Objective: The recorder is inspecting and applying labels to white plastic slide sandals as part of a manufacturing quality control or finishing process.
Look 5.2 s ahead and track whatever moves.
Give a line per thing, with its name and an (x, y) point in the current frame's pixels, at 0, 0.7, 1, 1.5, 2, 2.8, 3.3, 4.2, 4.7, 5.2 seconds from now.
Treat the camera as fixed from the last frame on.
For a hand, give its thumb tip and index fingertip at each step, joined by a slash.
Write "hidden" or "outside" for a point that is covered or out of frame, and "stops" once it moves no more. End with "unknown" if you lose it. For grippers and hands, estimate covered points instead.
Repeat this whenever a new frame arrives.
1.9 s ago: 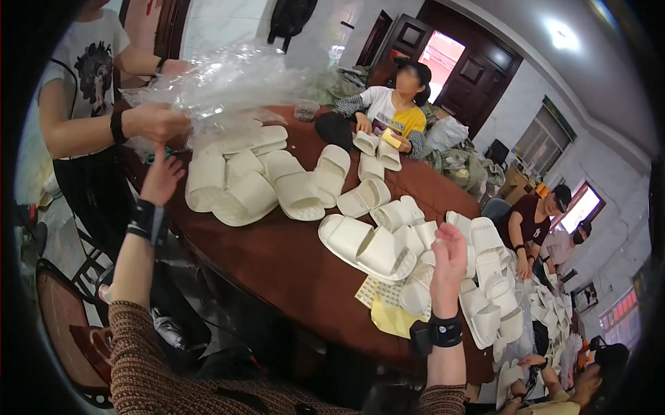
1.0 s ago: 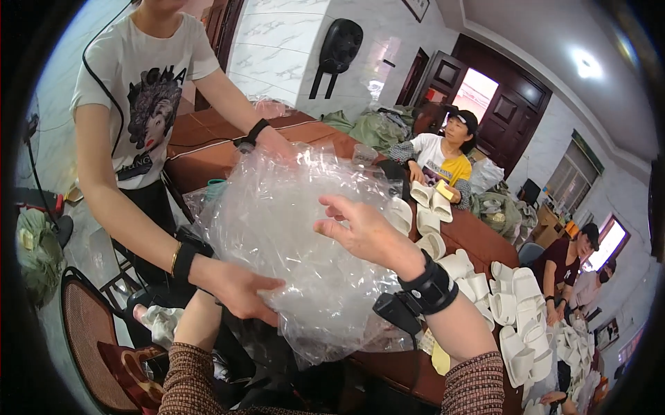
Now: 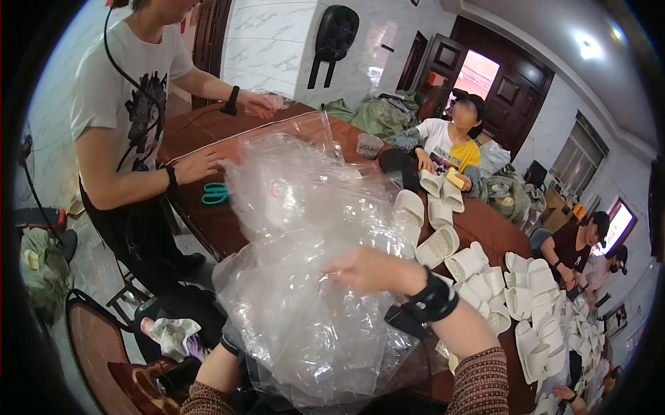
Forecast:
bundle of clear plastic bags: (317, 280) (271, 281) (261, 283) (279, 282) (314, 295) (436, 258) (517, 235) (546, 268) (565, 259) (563, 270)
single clear plastic bag: (296, 140) (296, 140) (272, 158) (302, 114) hidden hidden hidden hidden hidden hidden
single clear plastic bag: hidden hidden hidden hidden hidden hidden hidden hidden (532, 266) (466, 227)
left hand: (277, 293)/(286, 280) (226, 317)/(231, 305) (223, 318)/(228, 306) (240, 310)/(243, 295) (283, 309)/(287, 289) (410, 296)/(414, 271) (523, 276)/(528, 252) (552, 309)/(559, 305) (551, 234)/(563, 217) (458, 243)/(452, 239)
right hand: (337, 277)/(325, 269) (330, 175)/(353, 154) (318, 193)/(318, 186) (369, 161)/(372, 150) (335, 314)/(326, 288) (450, 314)/(451, 301) (559, 294)/(561, 275) (563, 323)/(577, 302) (583, 297)/(586, 288) (586, 297)/(589, 292)

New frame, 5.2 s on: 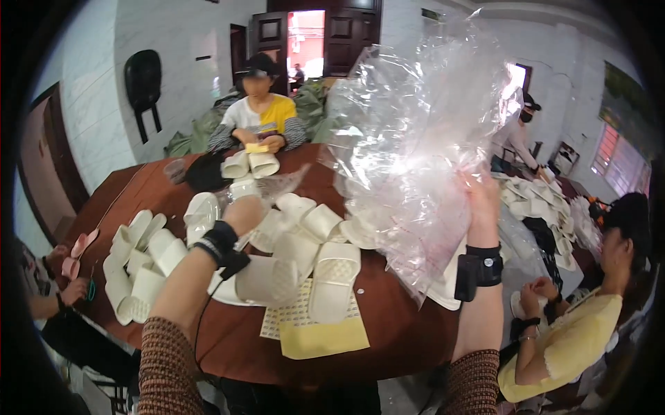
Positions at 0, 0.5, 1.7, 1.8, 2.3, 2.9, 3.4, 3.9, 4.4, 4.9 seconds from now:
bundle of clear plastic bags: (421, 156) (421, 171) (460, 209) (458, 211) (450, 213) (423, 220) (434, 214) (481, 181) (490, 171) (511, 184)
single clear plastic bag: (265, 189) (332, 67) hidden hidden hidden hidden hidden hidden hidden hidden
left hand: (257, 210)/(252, 211) (298, 84)/(302, 85) (445, 196)/(454, 193) (440, 204)/(445, 200) (404, 234)/(417, 215) (401, 264)/(416, 243) (355, 215)/(381, 198) (192, 294)/(200, 281) (199, 345)/(197, 332) (201, 345)/(200, 335)
right hand: (463, 170)/(469, 159) (453, 198)/(449, 191) (459, 242)/(448, 228) (457, 245)/(445, 231) (451, 248)/(437, 235) (435, 253)/(428, 231) (468, 236)/(465, 218) (518, 198)/(508, 192) (521, 194)/(514, 182) (532, 205)/(530, 194)

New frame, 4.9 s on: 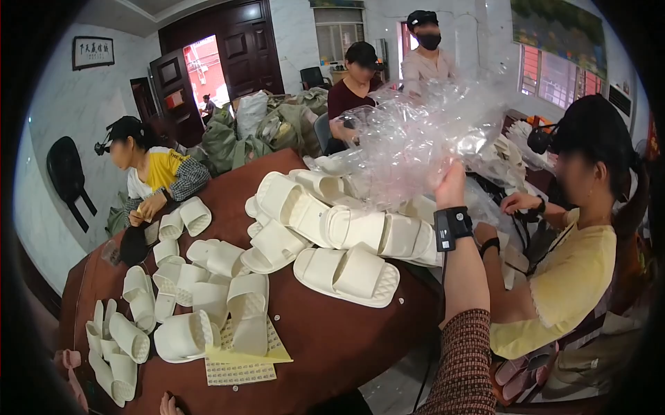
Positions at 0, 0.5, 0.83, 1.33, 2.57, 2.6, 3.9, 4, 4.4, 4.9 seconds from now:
bundle of clear plastic bags: (421, 140) (427, 142) (436, 148) (431, 139) (491, 142) stops
right hand: (447, 154)/(441, 143) (453, 159)/(449, 150) (456, 168)/(452, 160) (449, 178)/(441, 173) (456, 203)/(453, 205) (455, 204)/(454, 205) (467, 210)/(472, 208) (468, 211)/(470, 209) (466, 211)/(465, 211) (460, 200)/(460, 199)

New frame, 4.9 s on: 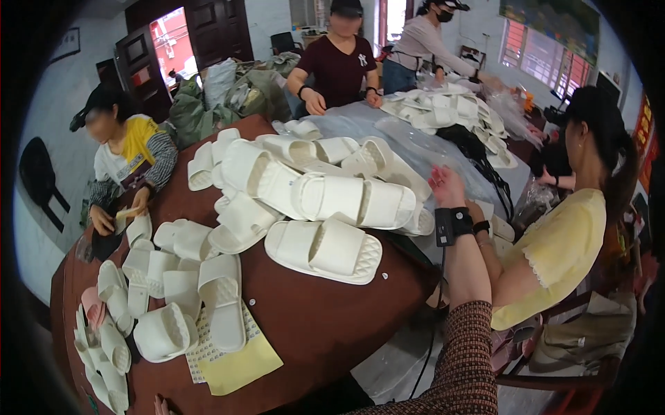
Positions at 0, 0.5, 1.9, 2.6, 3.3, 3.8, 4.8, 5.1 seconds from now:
white slide sandal: (161, 334) (161, 334) (171, 312) (157, 334) (157, 333) (164, 332) (147, 296) (142, 307)
white slide sandal: (183, 329) (183, 329) (198, 294) (183, 325) (185, 325) (189, 315) (186, 287) (183, 291)
left hand: (168, 408)/(162, 399) (175, 408)/(169, 399) (189, 403)/(176, 396) (189, 400)/(175, 394) (190, 402)/(177, 396) (192, 406)/(175, 398) (184, 413)/(175, 403) (183, 414)/(174, 405)
right hand: (442, 166)/(442, 164) (402, 145)/(400, 134) (217, 280)/(213, 265) (195, 316)/(205, 309) (211, 315)/(203, 310) (206, 298)/(202, 281) (209, 278)/(205, 270) (203, 279)/(199, 273)

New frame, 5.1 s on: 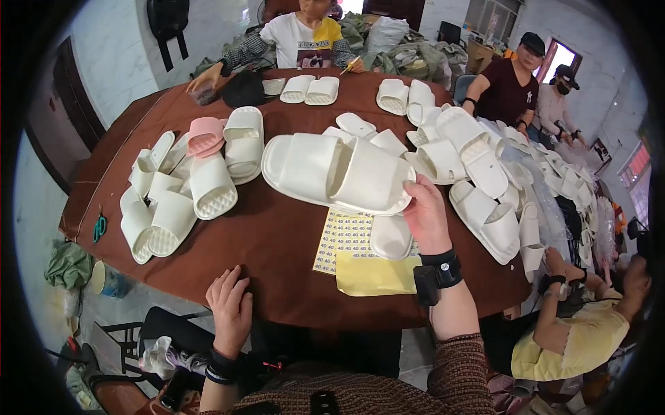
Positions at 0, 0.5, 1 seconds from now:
white slide sandal: (301, 167) (265, 252) (252, 268)
white slide sandal: (374, 179) (341, 229) (330, 238)
left hand: (245, 296)/(244, 281) (232, 271)/(247, 257) (221, 283)/(231, 270)
right hand: (409, 182)/(402, 175) (371, 209)/(365, 205) (359, 220)/(354, 216)

